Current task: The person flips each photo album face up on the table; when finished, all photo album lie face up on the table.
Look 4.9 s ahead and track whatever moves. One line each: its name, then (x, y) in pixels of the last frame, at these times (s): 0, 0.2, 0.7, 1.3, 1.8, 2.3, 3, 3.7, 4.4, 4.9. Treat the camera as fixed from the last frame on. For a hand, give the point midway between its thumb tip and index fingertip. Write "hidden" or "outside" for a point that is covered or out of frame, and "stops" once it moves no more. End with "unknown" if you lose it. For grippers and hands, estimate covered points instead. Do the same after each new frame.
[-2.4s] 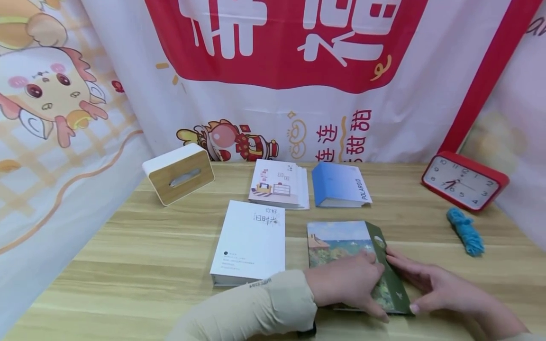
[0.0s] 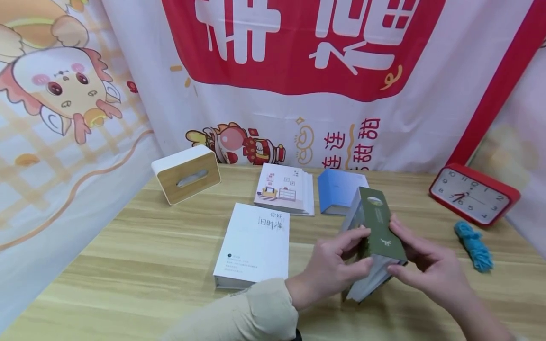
green photo album with landscape painting cover: (369, 242) (367, 241) (365, 241) (357, 243) (345, 243) (355, 245) (364, 236) (350, 239) (346, 237) (337, 239)
left hand: (367, 246) (362, 250) (357, 256) (361, 264) (358, 265) (374, 257) (365, 256) (350, 263) (359, 253) (348, 259)
right hand: (386, 242) (380, 247) (374, 253) (368, 255) (365, 247) (380, 239) (372, 242) (356, 248) (349, 261) (349, 267)

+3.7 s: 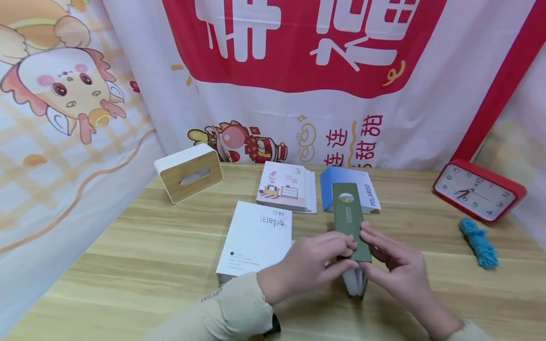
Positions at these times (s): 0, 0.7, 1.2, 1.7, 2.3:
green photo album with landscape painting cover: (352, 237) (348, 235) (339, 237) (343, 243) hidden
left hand: (352, 261) (361, 250) (350, 256) (338, 260) unknown
right hand: (358, 245) (351, 259) (351, 264) (363, 265) unknown

